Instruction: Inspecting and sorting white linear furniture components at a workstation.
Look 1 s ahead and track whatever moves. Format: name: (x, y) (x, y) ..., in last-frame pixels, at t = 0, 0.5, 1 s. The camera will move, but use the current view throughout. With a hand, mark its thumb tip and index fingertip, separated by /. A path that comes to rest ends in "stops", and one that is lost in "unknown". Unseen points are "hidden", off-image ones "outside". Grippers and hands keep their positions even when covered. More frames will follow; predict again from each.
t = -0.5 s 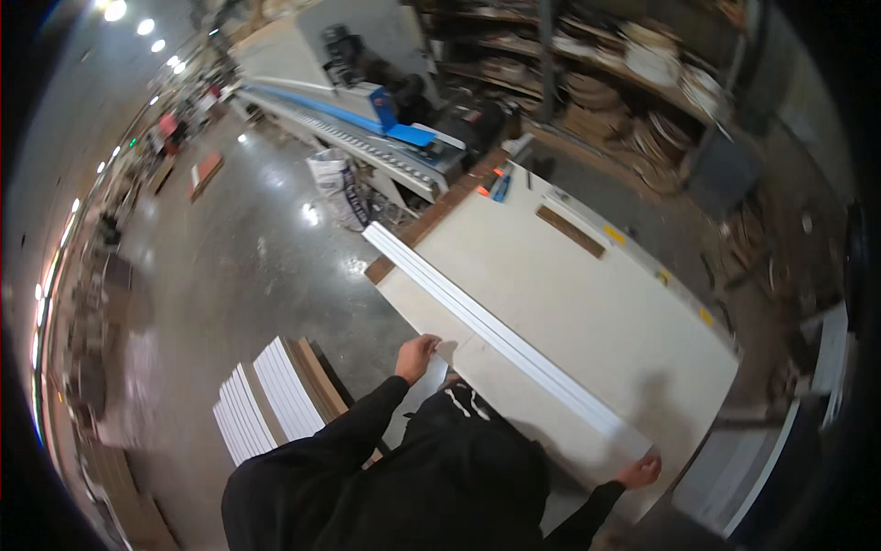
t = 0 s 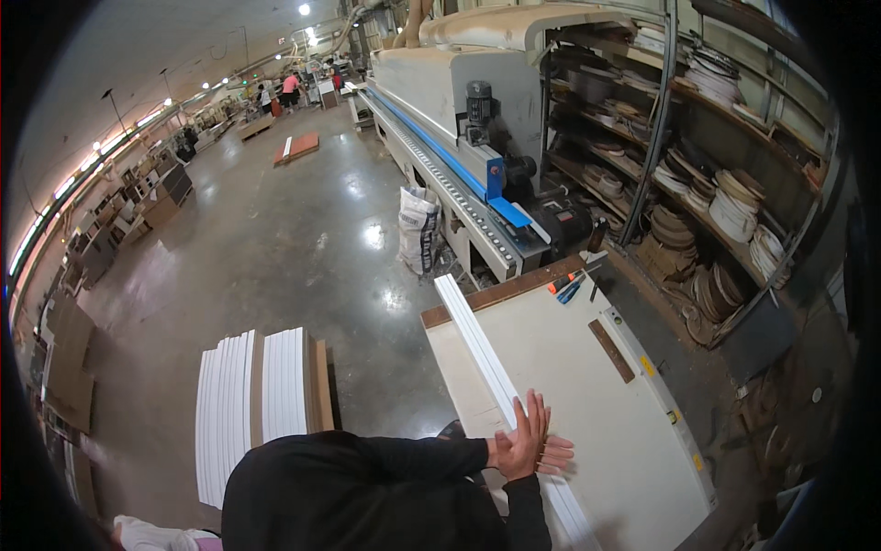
left hand: (532, 415)/(552, 435) (390, 453)/(385, 448) (376, 460)/(375, 470)
right hand: (498, 430)/(529, 399) (523, 477)/(563, 460) (530, 471)/(555, 456)

